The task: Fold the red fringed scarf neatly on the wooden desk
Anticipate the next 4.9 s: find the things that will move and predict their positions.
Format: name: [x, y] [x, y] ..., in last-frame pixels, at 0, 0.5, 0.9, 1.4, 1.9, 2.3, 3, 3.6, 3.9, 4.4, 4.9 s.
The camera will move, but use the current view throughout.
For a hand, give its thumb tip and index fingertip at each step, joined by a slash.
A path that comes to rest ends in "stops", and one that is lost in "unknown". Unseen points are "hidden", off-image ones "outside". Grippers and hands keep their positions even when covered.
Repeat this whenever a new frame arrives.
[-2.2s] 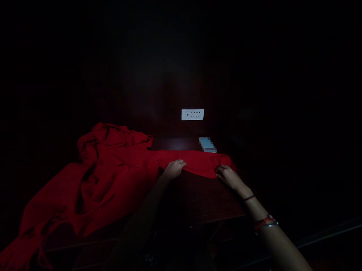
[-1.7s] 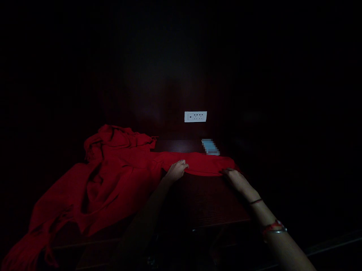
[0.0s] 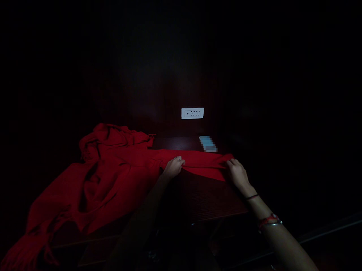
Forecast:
left hand: [180, 165]/[184, 165] [178, 166]/[183, 165] [179, 167]/[184, 166] [179, 167]/[183, 166] [184, 167]/[186, 166] [184, 166]/[185, 166] [184, 167]/[185, 168] [182, 166]/[184, 166] [188, 168]/[188, 166] [175, 161]/[179, 157] [190, 171]/[195, 163]
right hand: [229, 167]/[224, 166] [230, 176]/[220, 176] [233, 176]/[227, 177] [222, 177]/[218, 175] unknown

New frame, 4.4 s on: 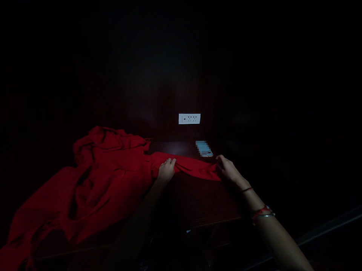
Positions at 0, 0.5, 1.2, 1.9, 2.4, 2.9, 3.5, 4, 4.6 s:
left hand: [172, 166]/[175, 161] [186, 175]/[192, 168] [184, 172]/[188, 168] [185, 173]/[185, 172] [186, 171]/[184, 172] [185, 173]/[189, 171] [186, 177]/[191, 175] [187, 180]/[192, 177] [187, 178]/[189, 177]
right hand: [219, 164]/[216, 160] [216, 181]/[207, 183] [226, 167]/[223, 168] [217, 176]/[216, 175] [221, 173]/[219, 173] [221, 182]/[218, 183] [221, 183]/[216, 179] [216, 185]/[212, 184] [221, 196]/[213, 191]

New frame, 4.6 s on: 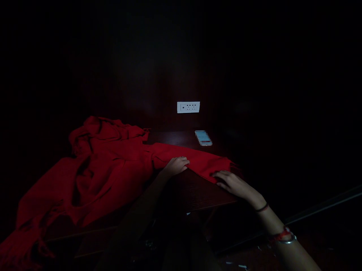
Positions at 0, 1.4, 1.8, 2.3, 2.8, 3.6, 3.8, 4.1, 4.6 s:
left hand: [186, 166]/[188, 165] [188, 165]/[191, 163] [185, 163]/[189, 162] [186, 165]/[189, 163] [190, 168]/[189, 158] [189, 164]/[189, 156] [188, 167]/[186, 157] [194, 151]/[194, 141] [181, 143]/[181, 145]
right hand: [220, 182]/[212, 178] [221, 174]/[210, 172] [219, 169]/[216, 170] [213, 172]/[208, 166] [225, 173]/[224, 175] [212, 151]/[213, 148] [211, 150]/[210, 150] [210, 151]/[210, 148] [198, 145]/[197, 144]

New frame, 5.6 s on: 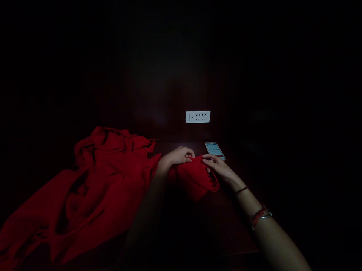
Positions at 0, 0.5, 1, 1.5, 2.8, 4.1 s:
left hand: [191, 161]/[194, 160] [194, 156]/[198, 156] [196, 157]/[199, 157] [197, 155]/[199, 157] [196, 154]/[197, 156] [189, 159]/[187, 159]
right hand: [202, 162]/[202, 158] [205, 157]/[208, 153] [202, 163]/[202, 156] [210, 155]/[209, 148] [217, 161]/[214, 157] [243, 134]/[244, 138]

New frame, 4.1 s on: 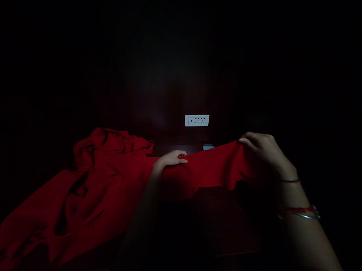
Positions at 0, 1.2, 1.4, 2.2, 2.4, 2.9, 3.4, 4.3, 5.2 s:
red fringed scarf: [128, 179] [128, 189] [127, 184] [125, 187] stops
left hand: [187, 162]/[185, 162] [149, 164]/[152, 160] [172, 193]/[176, 186] [150, 190]/[156, 189] [150, 186]/[154, 185] [148, 201]/[155, 200] [152, 206]/[149, 196] [184, 200]/[188, 190] [179, 195]/[178, 194]
right hand: [240, 141]/[240, 144] [217, 162]/[215, 156] [213, 186]/[208, 181] [222, 191]/[219, 191] [211, 194]/[207, 189] [214, 190]/[210, 189] [213, 200]/[210, 199] [220, 202]/[212, 193] [218, 193]/[212, 191]

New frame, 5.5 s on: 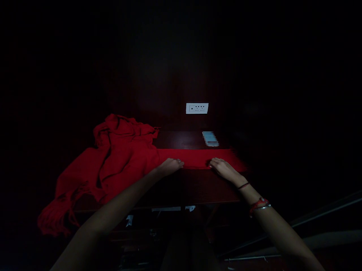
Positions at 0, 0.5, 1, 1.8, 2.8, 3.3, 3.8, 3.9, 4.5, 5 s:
red fringed scarf: [139, 161] [139, 161] [139, 159] [139, 160] [142, 164] [146, 168] [144, 166] [145, 165] [146, 162] [143, 168]
left hand: [182, 168]/[180, 167] [183, 166]/[184, 162] [182, 168]/[183, 165] [181, 164]/[181, 162] [163, 144]/[163, 145] [158, 151]/[156, 154] [146, 146]/[144, 145] [147, 143]/[144, 145] [149, 140]/[146, 144] [162, 152]/[161, 154]
right hand: [210, 167]/[208, 167] [203, 165]/[201, 166] [203, 165]/[203, 166] [222, 158]/[219, 158] [236, 141]/[233, 142] [228, 149]/[225, 151] [221, 158]/[219, 153] [222, 153]/[220, 150] [223, 146]/[223, 148] [217, 161]/[214, 159]

